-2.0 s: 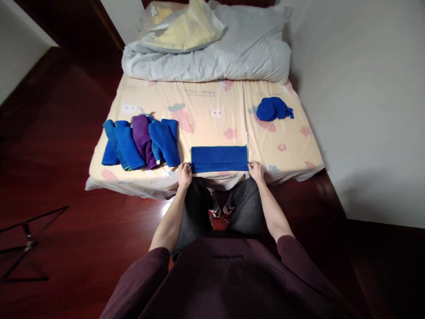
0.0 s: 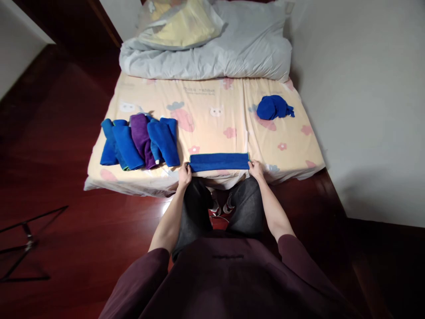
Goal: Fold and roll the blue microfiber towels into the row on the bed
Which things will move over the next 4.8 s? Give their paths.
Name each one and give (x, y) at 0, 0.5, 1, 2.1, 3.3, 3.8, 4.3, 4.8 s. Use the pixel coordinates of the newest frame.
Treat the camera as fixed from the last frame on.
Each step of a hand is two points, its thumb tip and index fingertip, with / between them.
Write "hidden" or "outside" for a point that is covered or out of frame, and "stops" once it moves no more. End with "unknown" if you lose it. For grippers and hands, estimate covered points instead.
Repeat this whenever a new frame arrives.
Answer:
blue towel with green trim: (219, 161) (219, 162) (219, 162) (219, 164) (218, 166) (220, 163) (216, 141) (192, 135)
left hand: (189, 165)/(190, 163) (189, 165)/(190, 163) (196, 167)/(196, 164) (190, 165)/(189, 163) (209, 172)/(208, 172) (208, 153)/(209, 158) (210, 132)/(208, 131) (187, 126)/(184, 121)
right hand: (249, 162)/(247, 162) (249, 164)/(248, 165) (248, 166)/(244, 165) (248, 163)/(248, 164) (248, 164)/(247, 164) (249, 165)/(247, 164) (227, 165)/(233, 147) (181, 146)/(186, 141)

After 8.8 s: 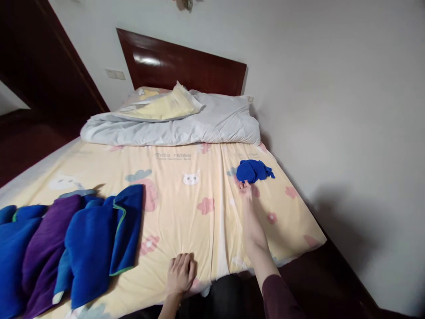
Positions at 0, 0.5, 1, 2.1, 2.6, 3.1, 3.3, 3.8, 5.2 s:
long blue microfiber towel: (250, 171) (249, 258) (268, 237) hidden hidden outside outside outside outside
crumpled blue microfiber towel: (266, 172) (246, 196) (246, 234) (252, 204) (268, 182) (270, 186) stops
left hand: (192, 258)/(194, 260) (193, 258)/(195, 256) outside unknown
right hand: (246, 174)/(246, 180) (251, 310)/(246, 293) (307, 254)/(303, 248) (240, 229)/(240, 213) (266, 195)/(264, 190) outside outside outside unknown

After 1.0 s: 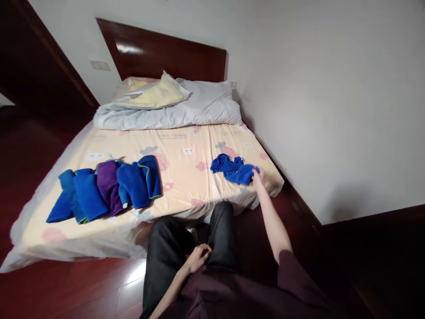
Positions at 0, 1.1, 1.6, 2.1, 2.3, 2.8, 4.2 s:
long blue microfiber towel: (241, 175) hidden hidden (195, 228) (196, 218) (212, 225) (203, 236)
crumpled blue microfiber towel: (224, 164) (230, 156) (245, 149) stops
right hand: (254, 167)/(254, 167) (224, 173)/(225, 165) (244, 158)/(243, 156) (211, 215)/(204, 207) (201, 226)/(206, 207) (237, 204)/(234, 203) (206, 248)/(206, 241)

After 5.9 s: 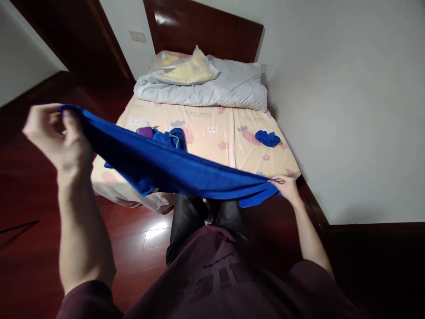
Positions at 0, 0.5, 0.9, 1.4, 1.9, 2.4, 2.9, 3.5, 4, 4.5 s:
long blue microfiber towel: (183, 171) (227, 168) (232, 181) (239, 136) (235, 152) (235, 157) (236, 158) (234, 159) (237, 159) (237, 159)
left hand: (79, 117)/(78, 112) (150, 145)/(146, 147) (169, 153)/(163, 159) (183, 113)/(181, 120) (195, 158)/(194, 161) (190, 170)/(192, 170) (214, 161)/(213, 155) (213, 161)/(212, 155) (208, 163)/(206, 156) (199, 149)/(199, 145)
right hand: (269, 180)/(271, 179) (303, 175)/(305, 174) (303, 170)/(307, 173) (297, 137)/(296, 134) (276, 167)/(273, 165) (275, 173)/(273, 172) (233, 161)/(230, 156) (259, 160)/(260, 157) (270, 163)/(269, 160) (270, 164)/(268, 161)

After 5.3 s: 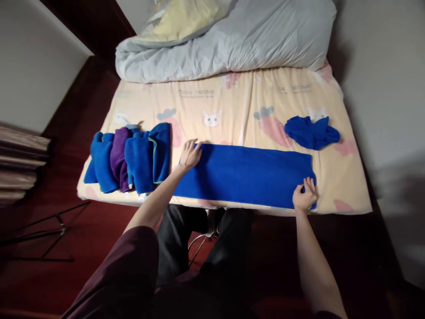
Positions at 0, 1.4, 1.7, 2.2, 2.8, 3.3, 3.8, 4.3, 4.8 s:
long blue microfiber towel: (242, 175) (228, 175) (231, 176) stops
left hand: (201, 153)/(202, 142) (194, 156)/(190, 145) stops
right hand: (304, 187)/(303, 179) (255, 159)/(260, 150) (295, 160)/(304, 154) (306, 157)/(306, 154) (312, 160)/(307, 152) (308, 157)/(304, 154) (307, 154)/(306, 152) (309, 157)/(306, 154) (307, 151)/(305, 144)

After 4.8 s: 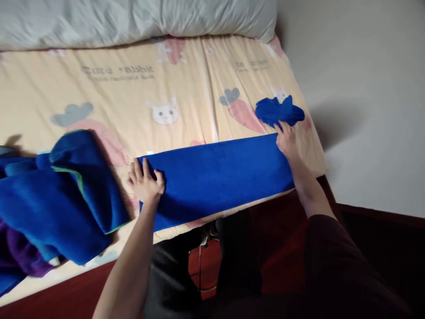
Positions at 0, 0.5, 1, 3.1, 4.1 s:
left hand: (157, 170)/(144, 158) (157, 170)/(143, 158) (167, 197)/(158, 181) (226, 156)/(228, 147) (224, 135)/(226, 135)
right hand: (279, 132)/(275, 124) (265, 133)/(268, 123) (274, 165)/(275, 153) (232, 205)/(225, 204) (240, 207)/(231, 201)

